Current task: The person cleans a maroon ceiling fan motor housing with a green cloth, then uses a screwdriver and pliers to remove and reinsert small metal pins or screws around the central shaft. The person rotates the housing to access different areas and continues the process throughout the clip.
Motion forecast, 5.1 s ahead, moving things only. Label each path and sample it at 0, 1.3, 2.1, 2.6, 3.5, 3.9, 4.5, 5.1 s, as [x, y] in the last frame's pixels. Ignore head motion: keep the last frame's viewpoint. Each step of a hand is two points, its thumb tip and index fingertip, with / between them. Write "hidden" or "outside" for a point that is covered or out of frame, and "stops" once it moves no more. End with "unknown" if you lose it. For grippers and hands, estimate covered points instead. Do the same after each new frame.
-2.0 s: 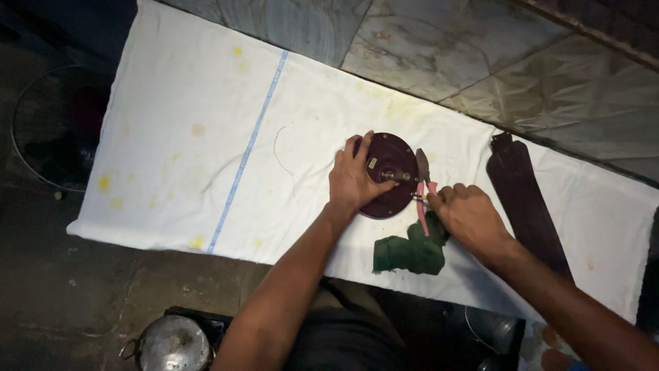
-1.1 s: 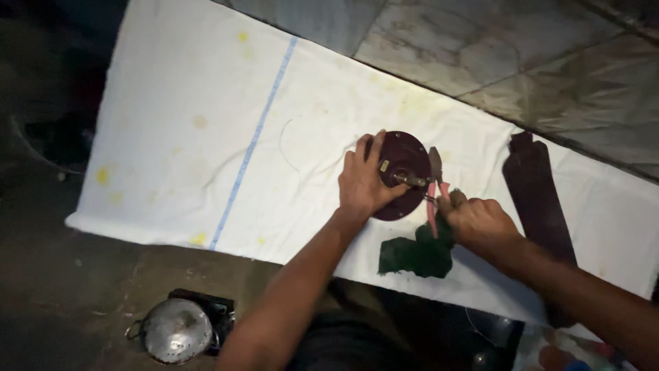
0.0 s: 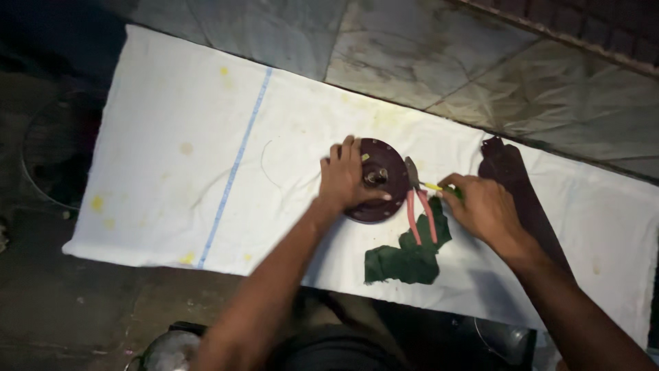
green and yellow screwdriver: [440, 189] [428, 190] [430, 190] [425, 195] [434, 192] [423, 186] [422, 187] [419, 190]
left hand: [388, 200]/[356, 136] [386, 212]/[387, 145] [386, 209]/[389, 146] [387, 207]/[387, 143] [382, 212]/[395, 148] stops
right hand: [442, 193]/[445, 185] [441, 199]/[433, 185] [428, 182]/[441, 192] [436, 203]/[433, 201] [438, 203]/[439, 190] [441, 191]/[429, 185] [442, 197]/[427, 188] [439, 199]/[422, 187]

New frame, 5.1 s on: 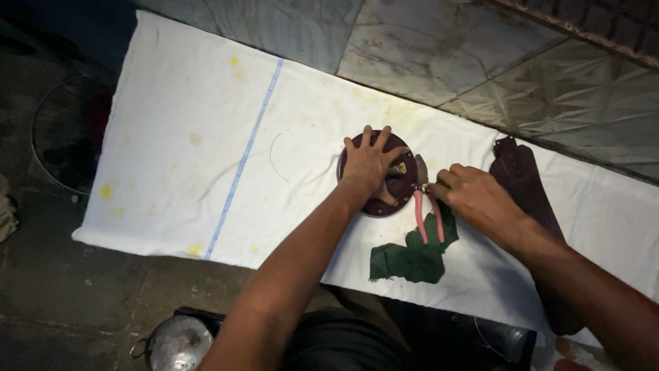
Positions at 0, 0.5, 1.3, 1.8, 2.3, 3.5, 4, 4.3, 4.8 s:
green and yellow screwdriver: [430, 188] [434, 189] [432, 187] [435, 186] [435, 190] [431, 193] [432, 202] [451, 194] [458, 184]
left hand: [389, 209]/[405, 149] [390, 208]/[407, 149] [389, 208]/[406, 147] [390, 208]/[406, 148] [390, 208]/[406, 148] [390, 205]/[407, 150] [378, 212]/[412, 139] [377, 204]/[383, 130] [357, 192]/[375, 127]
right hand: [451, 197]/[434, 185] [446, 194]/[444, 187] [432, 197]/[446, 179] [435, 199]/[447, 183] [449, 195]/[444, 183] [433, 199]/[440, 204] [434, 206]/[438, 197] [449, 200]/[454, 194] [458, 194]/[462, 182]

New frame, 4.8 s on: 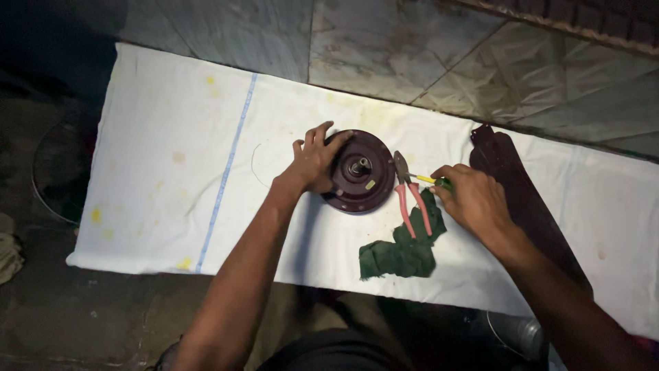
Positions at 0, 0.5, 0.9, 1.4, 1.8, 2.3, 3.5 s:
green and yellow screwdriver: [431, 180] [410, 185] [405, 185] stops
left hand: [338, 197]/[349, 132] [367, 213]/[367, 143] stops
right hand: [432, 190]/[436, 178] [418, 190]/[416, 180] [412, 188]/[413, 179] [406, 195]/[414, 187] [408, 197]/[415, 193] [412, 195]/[414, 184] [398, 193]/[417, 182]

